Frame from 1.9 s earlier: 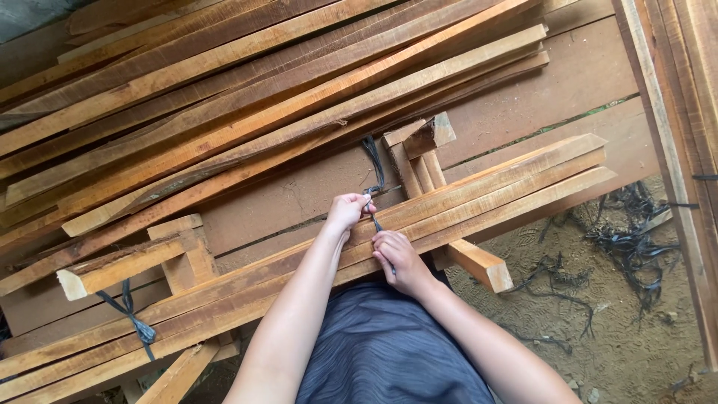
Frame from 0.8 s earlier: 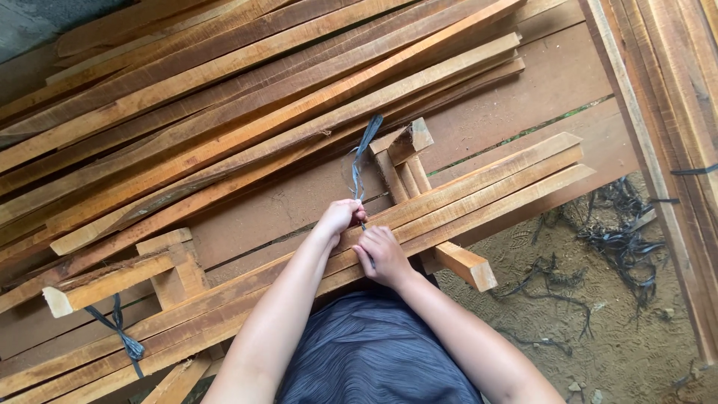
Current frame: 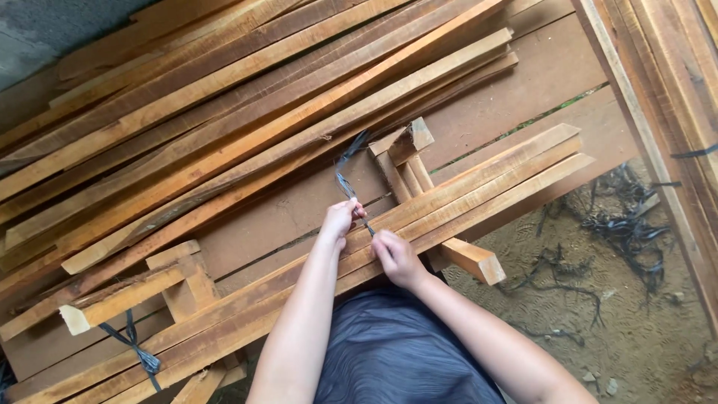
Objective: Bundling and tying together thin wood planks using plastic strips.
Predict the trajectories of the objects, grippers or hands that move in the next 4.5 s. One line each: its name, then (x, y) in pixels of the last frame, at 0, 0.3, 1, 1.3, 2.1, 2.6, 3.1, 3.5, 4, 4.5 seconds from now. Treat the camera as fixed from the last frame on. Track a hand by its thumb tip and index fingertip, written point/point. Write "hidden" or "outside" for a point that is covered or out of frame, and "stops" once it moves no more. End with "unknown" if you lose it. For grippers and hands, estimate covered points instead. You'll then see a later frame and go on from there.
left hand: (354, 202)/(362, 211) (355, 215)/(359, 222) (360, 207)/(364, 221) (361, 208)/(367, 219) (353, 203)/(362, 211) (355, 202)/(363, 213) (355, 202)/(362, 212) (360, 208)/(363, 218) (363, 220)/(364, 216) (361, 214)/(362, 215)
right hand: (372, 247)/(377, 259) (365, 233)/(362, 226) (365, 227)/(359, 230) (373, 212)/(366, 221) (363, 214)/(367, 221) (364, 212)/(366, 221) (364, 212)/(364, 218) stops

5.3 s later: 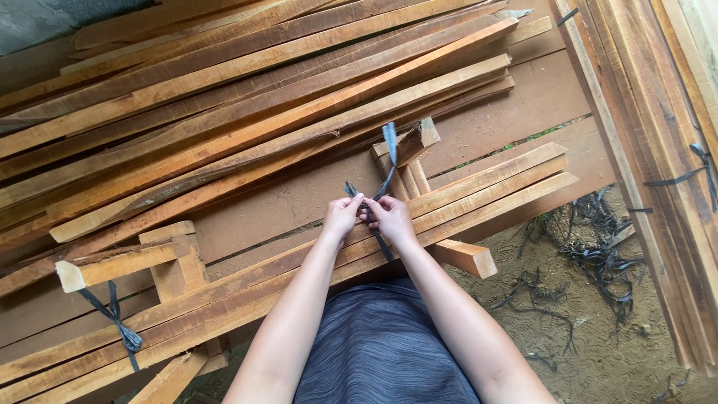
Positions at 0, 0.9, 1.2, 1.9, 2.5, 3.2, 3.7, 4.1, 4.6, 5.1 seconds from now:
black plastic strip: (369, 205) (371, 206) (371, 207) (369, 208) (371, 210) (373, 211) (373, 212) (368, 227) stops
left hand: (361, 194)/(366, 203) (370, 197)/(372, 210) (365, 199)/(369, 210) (367, 209)/(367, 210) (368, 207)/(367, 206) (368, 204)/(366, 208) (368, 197)/(369, 202) (360, 201)/(360, 207) (358, 191)/(364, 196) (359, 188)/(365, 194)
right hand: (368, 200)/(367, 206) (371, 198)/(368, 205) (371, 200)/(370, 204) (375, 210)/(367, 207) (376, 216)/(372, 215) (367, 218)/(375, 203) (380, 213)/(382, 216) (374, 247)/(379, 251) (383, 242)/(379, 241) (369, 236)/(373, 245)

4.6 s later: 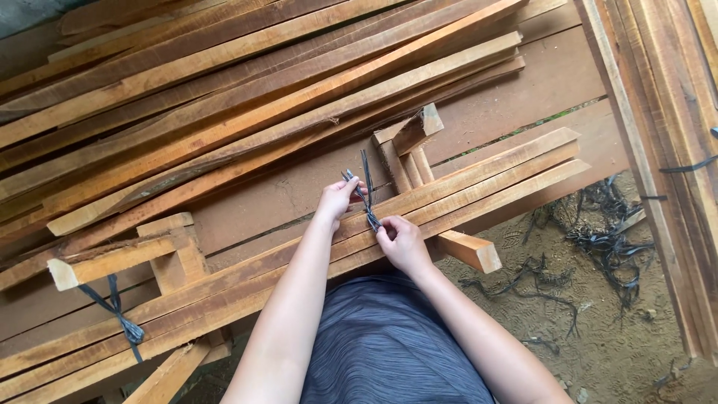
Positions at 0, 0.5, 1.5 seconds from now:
right hand: (381, 232)/(378, 230) (367, 226)/(372, 234) (382, 224)/(376, 236)

